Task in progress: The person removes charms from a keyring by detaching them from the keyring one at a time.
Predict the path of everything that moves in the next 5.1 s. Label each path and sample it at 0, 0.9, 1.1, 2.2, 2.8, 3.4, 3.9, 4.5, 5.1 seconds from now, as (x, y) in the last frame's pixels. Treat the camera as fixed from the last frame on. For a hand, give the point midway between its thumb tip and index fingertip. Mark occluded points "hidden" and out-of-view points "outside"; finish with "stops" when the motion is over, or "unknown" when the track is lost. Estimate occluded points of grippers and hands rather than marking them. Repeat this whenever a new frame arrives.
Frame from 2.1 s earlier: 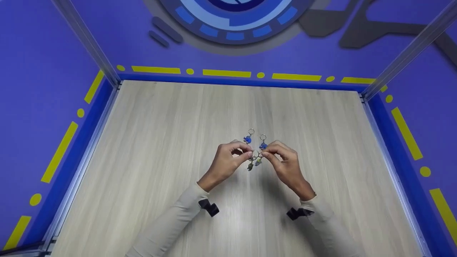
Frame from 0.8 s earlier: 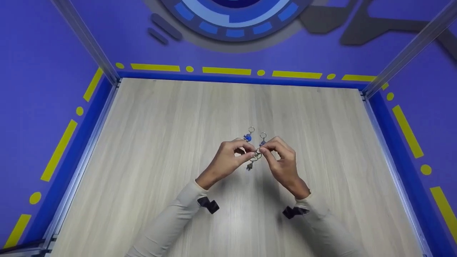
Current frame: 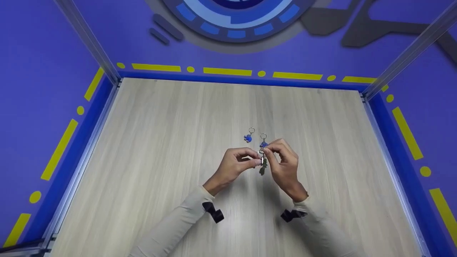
metal keyring with dark green charm: (262, 163) (254, 159) (252, 158) (250, 158) (251, 158) (238, 155) (232, 154) (231, 156) (243, 158)
green and light blue charm with ring: hidden (261, 159) (260, 157) (257, 159) (255, 159) (245, 159) (238, 149) (238, 148) (238, 143)
left hand: (263, 163) (256, 154) (255, 153) (255, 153) (256, 155) (242, 153) (235, 152) (234, 153) (245, 155)
right hand: (267, 153) (268, 154) (268, 154) (265, 155) (262, 156) (251, 155) (243, 142) (243, 136) (248, 146)

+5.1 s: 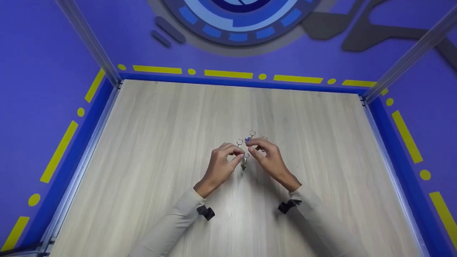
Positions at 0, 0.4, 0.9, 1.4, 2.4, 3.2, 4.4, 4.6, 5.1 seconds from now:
metal keyring with dark green charm: (245, 161) (250, 161) (253, 161) (251, 160) (256, 163) (254, 156) stops
right hand: (250, 149) (251, 163) (255, 163) (254, 163) (260, 161) (260, 156) (258, 153) stops

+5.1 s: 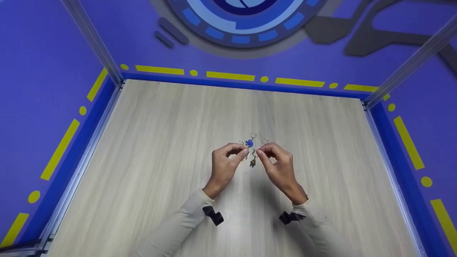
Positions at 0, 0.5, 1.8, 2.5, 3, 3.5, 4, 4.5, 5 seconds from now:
left hand: (251, 152) (255, 159) stops
right hand: (260, 154) (261, 159) (266, 162) stops

